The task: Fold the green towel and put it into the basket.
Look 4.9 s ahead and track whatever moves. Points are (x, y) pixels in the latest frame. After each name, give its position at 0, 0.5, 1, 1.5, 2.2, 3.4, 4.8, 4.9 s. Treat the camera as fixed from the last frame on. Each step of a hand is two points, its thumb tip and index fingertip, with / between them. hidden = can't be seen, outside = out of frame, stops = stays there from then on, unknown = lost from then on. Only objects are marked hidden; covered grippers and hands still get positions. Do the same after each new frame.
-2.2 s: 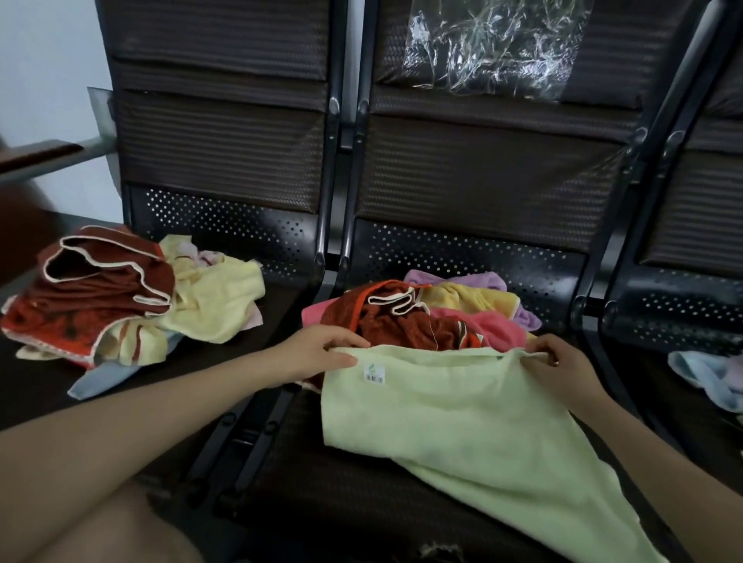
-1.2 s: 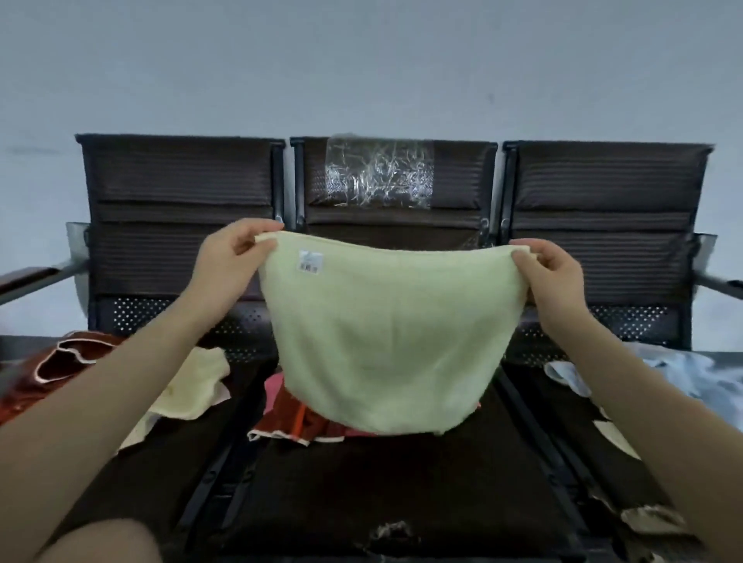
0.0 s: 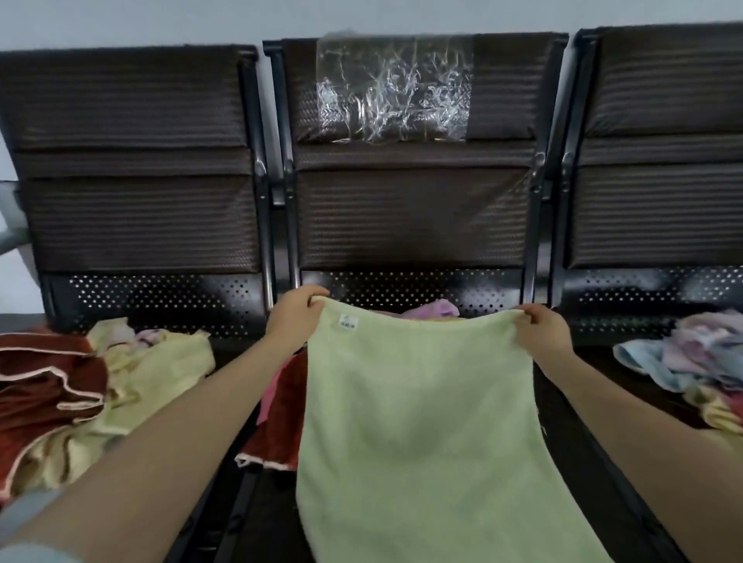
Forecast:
light green towel: (424, 435) (423, 469) (433, 461) (435, 487) (435, 501) (420, 445) (434, 524) (436, 509)
left hand: (318, 298)/(327, 291) (325, 377)/(317, 354) (326, 508)/(317, 467) (307, 507)/(305, 467) outside/(288, 535) (342, 505)/(357, 486) (313, 452)/(329, 435) (316, 430)/(331, 413)
right hand: (522, 321)/(513, 312) (461, 385)/(467, 362) outside/(394, 519) outside/(412, 554) outside (509, 527)/(495, 507) (560, 453)/(540, 446) (561, 437)/(543, 426)

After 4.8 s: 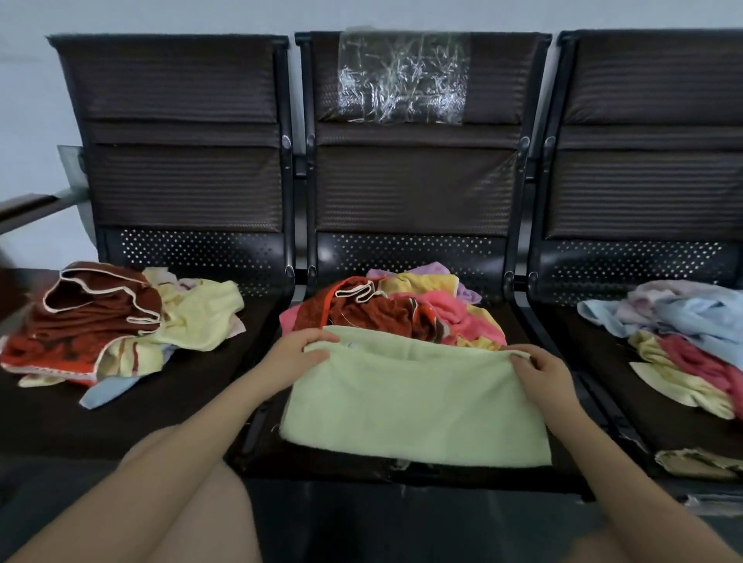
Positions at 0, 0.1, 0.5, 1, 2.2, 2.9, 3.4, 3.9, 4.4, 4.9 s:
light green towel: (416, 400) (418, 393) (407, 389) (412, 388) (373, 399) (373, 394) (358, 399) (372, 404) (379, 416) (385, 424)
left hand: (327, 350)/(340, 339) (330, 336)/(342, 325) (335, 349)/(323, 320) (336, 377)/(309, 348) (373, 375)/(359, 332) (355, 349)/(353, 331) (335, 369)/(327, 340) (348, 382)/(337, 358) (352, 392)/(341, 366) (357, 399)/(348, 373)
right hand: (512, 355)/(498, 350) (514, 345)/(502, 338) (476, 378)/(492, 354) (497, 389)/(501, 357) (410, 380)/(426, 349) (396, 357)/(400, 320) (367, 397)/(392, 359) (380, 385)/(391, 372) (379, 394)/(391, 371) (383, 390)/(383, 383)

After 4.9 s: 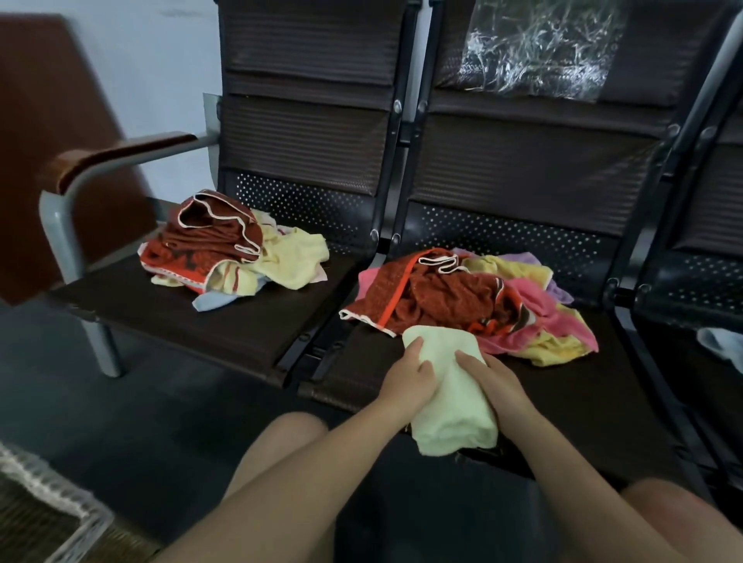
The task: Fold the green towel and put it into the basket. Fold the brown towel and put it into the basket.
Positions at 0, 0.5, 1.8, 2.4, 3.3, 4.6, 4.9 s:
light green towel: (452, 390) (325, 309) outside outside hidden hidden hidden
brown towel with orange trim: (439, 297) (439, 297) hidden hidden (445, 302) (435, 290) (446, 318)
left hand: (427, 360)/(420, 334) (302, 292)/(312, 290) outside outside (403, 293)/(403, 269) (361, 242)/(370, 230) (392, 276)/(405, 261)
right hand: (455, 357)/(454, 353) (343, 280)/(343, 253) (33, 536)/(53, 519) outside (494, 308)/(489, 313) (513, 267)/(512, 256) (528, 313)/(533, 317)

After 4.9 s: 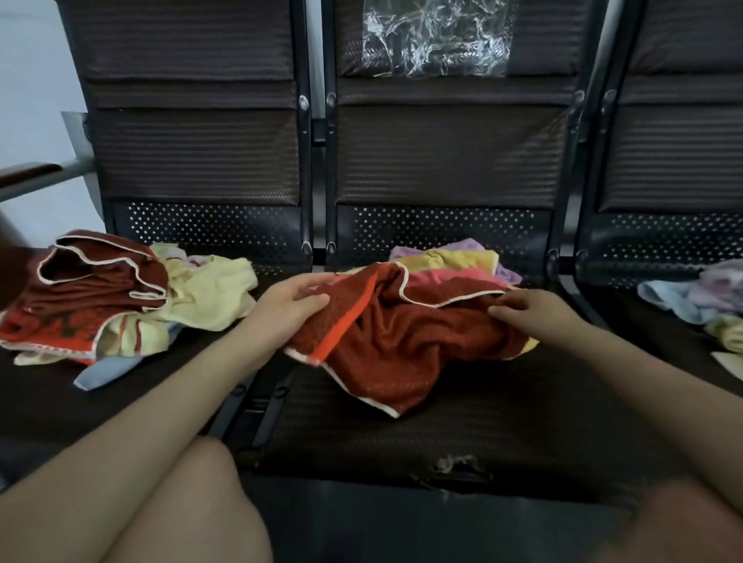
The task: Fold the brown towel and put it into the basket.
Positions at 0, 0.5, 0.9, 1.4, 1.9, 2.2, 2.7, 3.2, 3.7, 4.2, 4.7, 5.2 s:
brown towel with orange trim: (401, 333) (394, 339) (418, 337) (425, 344) (478, 269) (439, 381) (436, 371) (434, 349) (429, 369) (429, 369) (434, 322) (431, 349)
left hand: (329, 298)/(341, 277) (340, 329)/(336, 301) (406, 293)/(408, 265) (453, 290)/(458, 276) (422, 203)/(436, 178) (352, 274)/(344, 270) (386, 313)/(370, 313) (387, 275)/(387, 248) (377, 315)/(380, 303) (369, 296)/(382, 287) (354, 205)/(358, 191) (374, 285)/(358, 262)
right hand: (485, 307)/(490, 308) (420, 323)/(418, 310) (521, 295)/(537, 287) (506, 312)/(511, 292) (507, 141)/(530, 96) (405, 358)/(398, 349) (473, 294)/(501, 292) (503, 279)/(496, 272) (525, 301)/(518, 302) (520, 311)/(515, 298) (512, 202)/(516, 195) (505, 280)/(518, 277)

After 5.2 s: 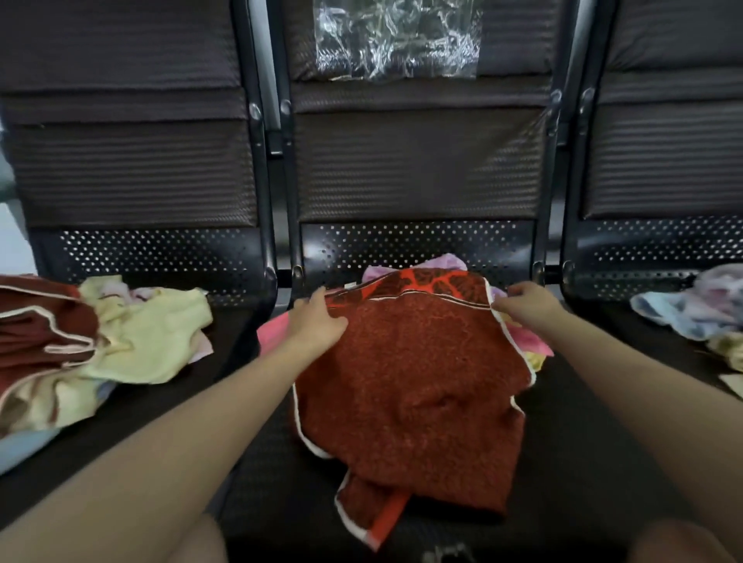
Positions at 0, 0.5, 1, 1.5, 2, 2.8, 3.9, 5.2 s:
brown towel with orange trim: (412, 389) (407, 393) (404, 391) (437, 366) (417, 371) (435, 420) (420, 394) (394, 373)
left hand: (343, 318)/(324, 291) (332, 418)/(305, 382) (337, 421)/(332, 397) (293, 297)/(306, 286) (358, 396)/(356, 365) (257, 289)/(271, 266) (329, 387)/(330, 356) (317, 344)/(325, 330)
right hand: (490, 305)/(504, 299) (503, 370)/(492, 344) (509, 403)/(487, 377) (558, 305)/(550, 280) (500, 412)/(509, 368) (569, 320)/(549, 297) (532, 388)/(525, 343) (493, 344)/(477, 326)

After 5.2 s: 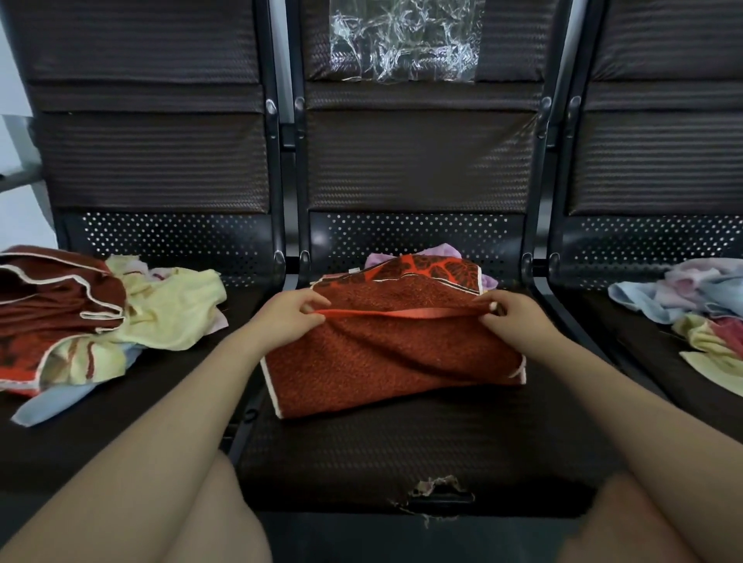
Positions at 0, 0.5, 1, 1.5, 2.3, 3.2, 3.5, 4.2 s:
brown towel with orange trim: (395, 342) (406, 341) (409, 340) (444, 441) (438, 423) (454, 404) (443, 405) (433, 395)
left hand: (327, 315)/(334, 303) (332, 309)/(322, 290) (332, 312)/(335, 293) (338, 416)/(357, 404) (339, 336)/(356, 336) (385, 392)/(390, 367) (365, 317)/(377, 311) (342, 302)/(356, 290)
right hand: (483, 319)/(469, 303) (486, 289)/(502, 295) (485, 305)/(491, 285) (548, 435)/(530, 387) (507, 399)/(490, 389) (525, 329)/(519, 328) (510, 328)/(502, 328) (494, 326)/(494, 300)

